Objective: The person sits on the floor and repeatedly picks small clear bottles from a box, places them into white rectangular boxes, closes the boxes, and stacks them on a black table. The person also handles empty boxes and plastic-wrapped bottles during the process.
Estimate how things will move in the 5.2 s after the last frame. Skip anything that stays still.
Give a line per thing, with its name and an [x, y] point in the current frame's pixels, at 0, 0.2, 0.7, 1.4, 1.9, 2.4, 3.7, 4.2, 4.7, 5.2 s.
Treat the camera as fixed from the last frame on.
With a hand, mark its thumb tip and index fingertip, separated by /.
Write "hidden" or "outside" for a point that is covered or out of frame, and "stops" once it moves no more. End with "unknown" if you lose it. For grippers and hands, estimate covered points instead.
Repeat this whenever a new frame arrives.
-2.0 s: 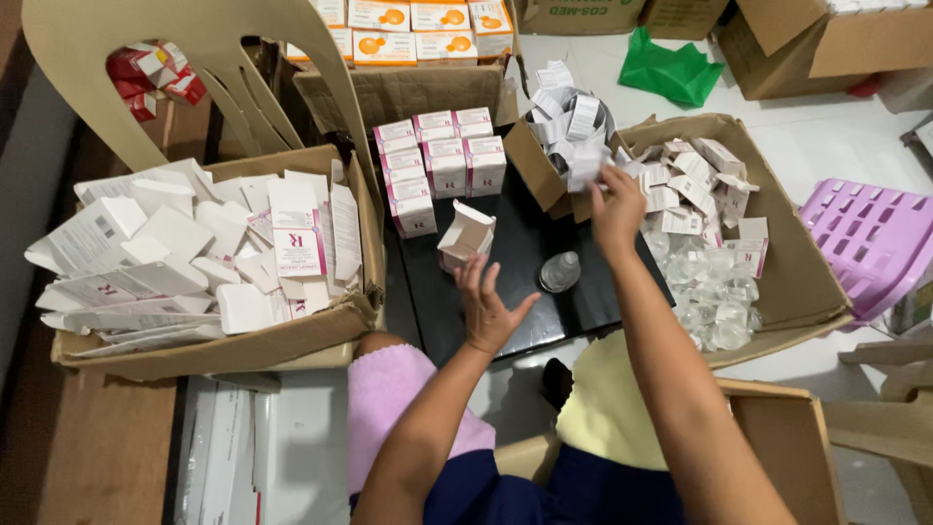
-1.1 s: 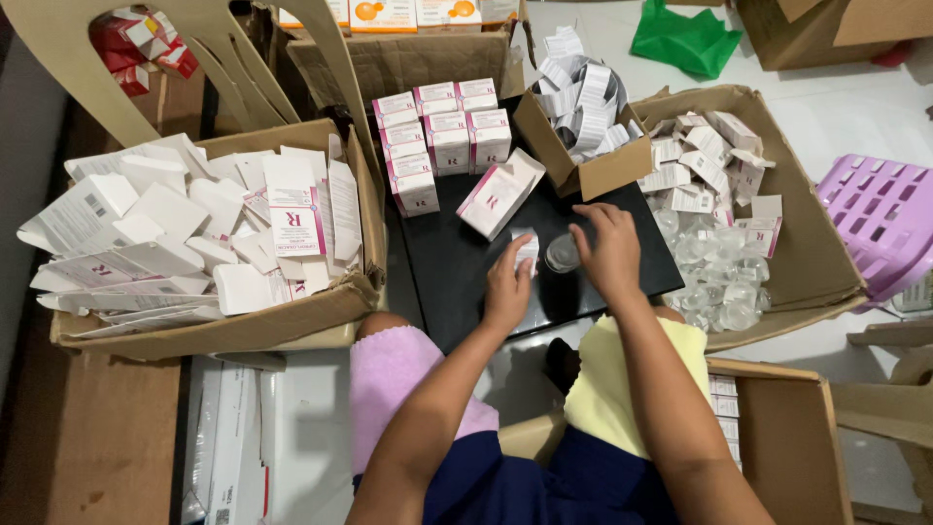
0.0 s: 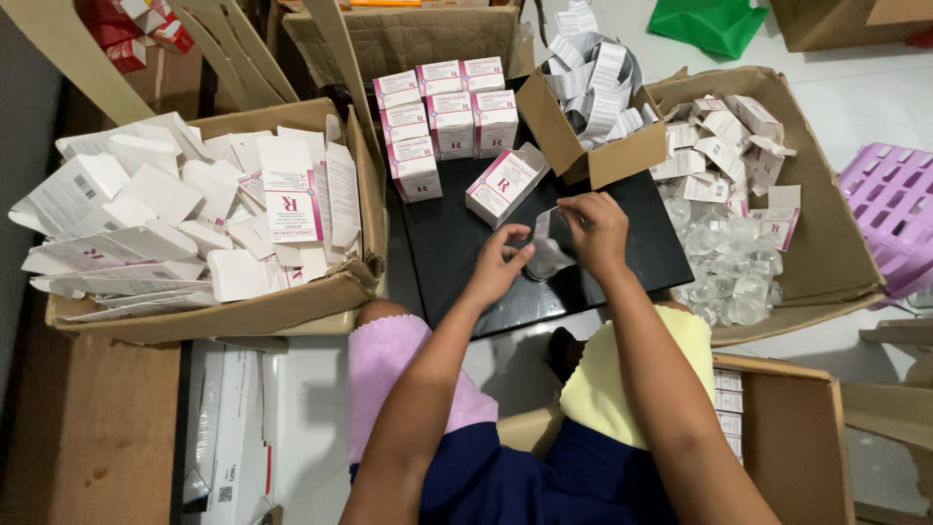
white and pink carton: [504, 185] [504, 185] [504, 185] [504, 185] [522, 165] [501, 244] [441, 315] [449, 305] [447, 309] [463, 314]
small clear bottle: [542, 261] [542, 261] [536, 242] [541, 250] [552, 233] [560, 258] [312, 400] [389, 344] hidden hidden
folded paper leaflet: [544, 229] [523, 246] [531, 259] [533, 258] [533, 254] [541, 245] hidden hidden hidden hidden
left hand: [530, 248]/[525, 230] [531, 256]/[515, 224] [542, 272]/[520, 235] [540, 260]/[512, 233] [518, 209]/[502, 156] [501, 255]/[481, 211] [511, 288]/[510, 245] [516, 289]/[509, 243] [518, 287]/[503, 240] [518, 288]/[499, 241]
right hand: [560, 212]/[559, 205] [548, 230]/[540, 221] [558, 234]/[546, 227] [529, 267]/[564, 225] [525, 259]/[555, 221] [536, 249]/[569, 223] [529, 290]/[527, 236] [526, 283]/[533, 238] [511, 267]/[511, 233] [521, 273]/[520, 253]

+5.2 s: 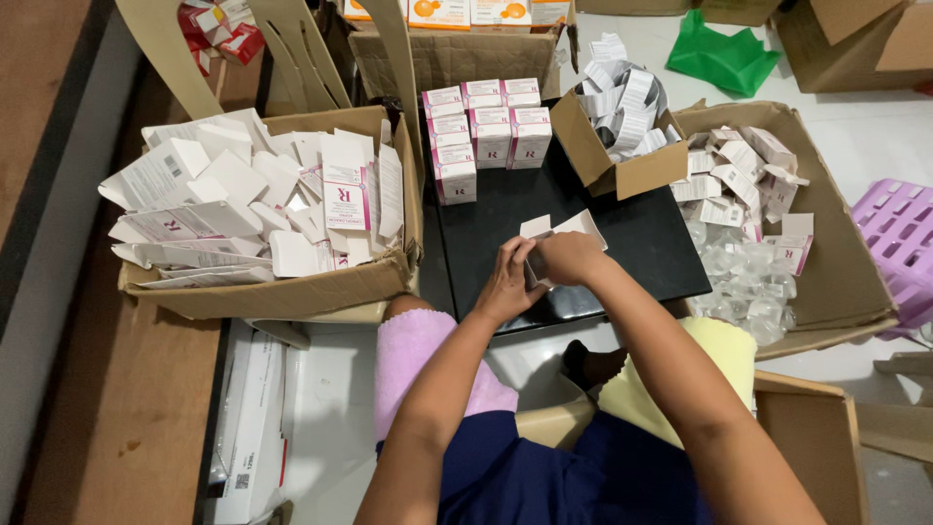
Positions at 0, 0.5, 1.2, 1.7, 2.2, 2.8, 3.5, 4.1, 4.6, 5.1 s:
white and pink carton: [545, 254] [546, 254] [548, 253] [548, 253] [552, 249] [542, 249] [500, 164] [492, 164] stops
left hand: [546, 288]/[532, 241] [548, 287]/[532, 241] [547, 287]/[531, 242] [546, 284]/[523, 236] [553, 273]/[539, 247] [545, 272]/[520, 234] [486, 209]/[440, 176] [464, 192]/[422, 154] [465, 193]/[424, 158] [473, 190]/[416, 169]
right hand: [549, 274]/[548, 256] [547, 280]/[540, 262] [569, 280]/[536, 277] [558, 279]/[540, 278] [585, 236]/[583, 228] [539, 278]/[539, 259] [516, 175]/[508, 167] [505, 180]/[552, 132] [501, 187]/[545, 134] [490, 196]/[545, 152]

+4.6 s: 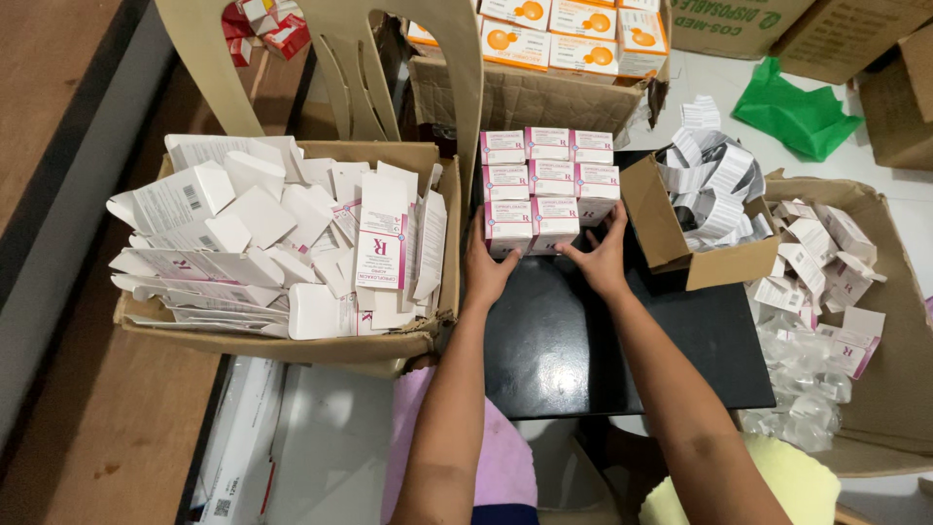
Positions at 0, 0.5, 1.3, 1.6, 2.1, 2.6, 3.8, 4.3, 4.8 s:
white and pink carton: hidden hidden [723, 288] [723, 288] [698, 282] [856, 319] [625, 358] [609, 359] [598, 378]
left hand: [518, 252]/[479, 207] [531, 258]/[474, 229] [745, 352]/[764, 323] [747, 341]/[759, 325] [742, 339]/[747, 325] [755, 361]/[751, 332] [614, 369]/[603, 323] [607, 362]/[580, 306] [598, 354]/[587, 309]
right hand: [557, 248]/[615, 199] [545, 260]/[618, 225] [796, 309]/[799, 305] [733, 306]/[739, 300] [679, 308]/[700, 299] [869, 355]/[835, 322] [675, 320]/[678, 297] [646, 353]/[644, 344] [624, 359]/[620, 331]

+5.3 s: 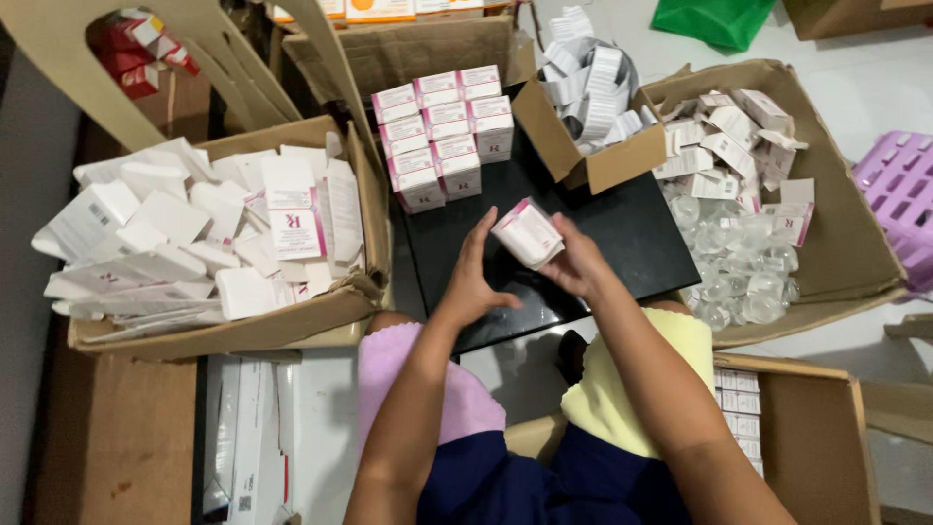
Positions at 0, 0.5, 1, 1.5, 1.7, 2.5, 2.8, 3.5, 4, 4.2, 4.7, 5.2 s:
white and pink carton: [528, 235] [498, 238] [544, 197] [544, 197] [544, 197] [522, 216] [477, 238] [450, 240] stops
small clear bottle: hidden hidden hidden [658, 273] [676, 276] [556, 266] [540, 265] stops
folded paper leaflet: hidden hidden hidden hidden hidden hidden hidden [513, 234] [525, 255] [527, 251] [540, 230] [554, 261]
left hand: [519, 299]/[490, 218] [512, 266]/[453, 229] [640, 266]/[650, 245] [665, 273]/[672, 252] [663, 270]/[669, 251] [512, 251]/[498, 197] [493, 263]/[457, 219] [506, 251]/[496, 233] [515, 253]/[518, 244] [511, 254]/[518, 241] [526, 247]/[527, 231] [547, 287]/[532, 245]
right hand: [555, 217]/[531, 223] [551, 235]/[549, 225] [707, 256]/[708, 252] [635, 278]/[653, 274] [663, 272]/[676, 276] [542, 284]/[556, 239] [591, 175]/[607, 162] [510, 275]/[513, 270] [534, 255]/[537, 234] [549, 235]/[550, 222] [562, 224]/[563, 218] [560, 263]/[554, 250]

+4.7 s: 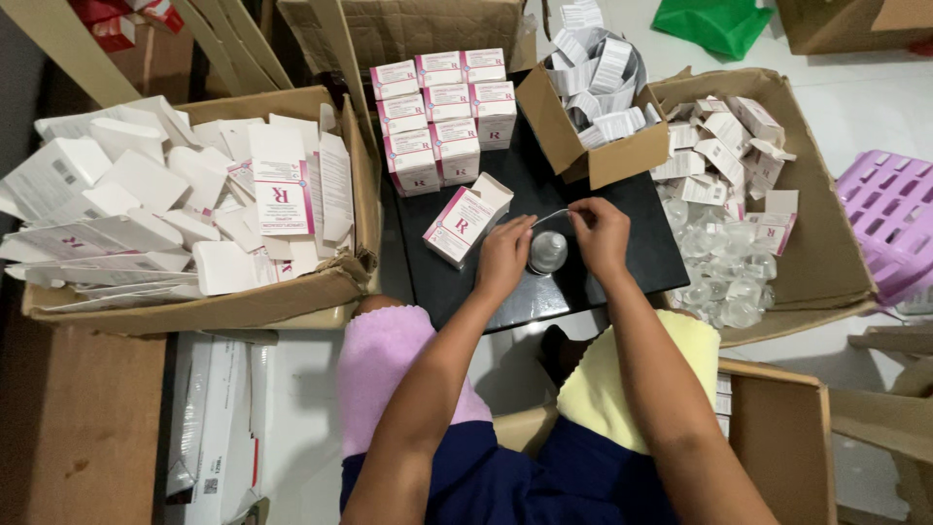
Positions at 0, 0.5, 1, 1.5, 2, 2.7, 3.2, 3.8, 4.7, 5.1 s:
white and pink carton: [466, 219] [466, 219] [466, 219] [466, 219] [466, 219] [466, 219] [466, 219] [478, 190] [462, 201] [440, 221]
small clear bottle: [547, 251] [542, 253] [528, 245] [529, 235] [528, 239] [523, 234] [530, 232] [517, 231] [504, 226] [522, 255]
folded paper leaflet: [548, 217] [558, 250] [544, 252] [523, 250] [522, 253] [519, 250] [526, 249] [508, 244] [502, 204] [507, 226]
left hand: [533, 233]/[536, 217] [549, 276]/[537, 232] [546, 262]/[512, 230] [531, 262]/[511, 221] [529, 260]/[512, 222] [531, 252]/[508, 215] [532, 256]/[509, 224] [479, 224]/[475, 175] [479, 232]/[475, 184] [523, 281]/[517, 216]
right hand: [571, 213]/[573, 207] [562, 254]/[557, 240] [548, 258]/[554, 241] [551, 243]/[551, 230] [545, 253]/[549, 241] [538, 254]/[543, 243] [521, 251]/[551, 222] [518, 248]/[535, 232] [497, 247]/[519, 210] [526, 279]/[521, 234]

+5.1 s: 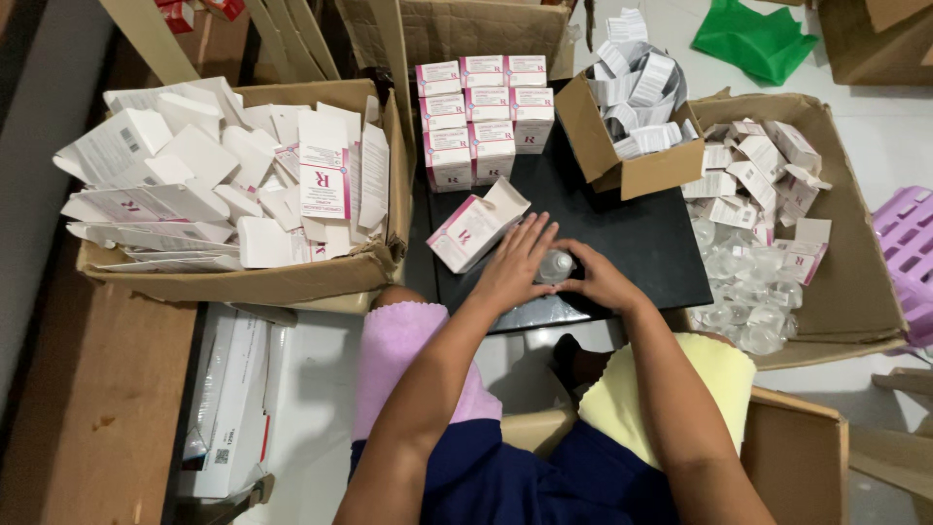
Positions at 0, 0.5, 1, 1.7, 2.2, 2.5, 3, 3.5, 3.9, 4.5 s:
white and pink carton: [475, 226] [475, 226] [475, 226] [477, 218] [532, 236] [551, 237] [554, 254] [546, 258] [544, 256] [554, 236]
small clear bottle: [554, 265] [555, 249] [557, 245] [557, 243] [587, 216] [605, 218] [563, 250] [559, 269] [559, 261] [542, 239]
folded paper leaflet: [540, 235] [544, 262] [548, 259] [545, 255] [560, 220] [577, 223] hidden hidden hidden hidden
left hand: [552, 290]/[552, 226] [545, 268]/[540, 230] [548, 272]/[539, 232] [505, 247]/[489, 201] [530, 264]/[542, 227] [534, 266]/[548, 233] [534, 273]/[547, 220] [528, 280]/[555, 230] [532, 278]/[549, 225] [541, 271]/[526, 213]
right hand: [555, 289]/[553, 244] [546, 268]/[573, 235] [556, 264]/[582, 241] [546, 261]/[575, 237] [572, 244]/[589, 220] [586, 243]/[614, 213] [565, 272]/[580, 230] [570, 287]/[559, 242] [555, 280]/[568, 242] [547, 255]/[559, 227]

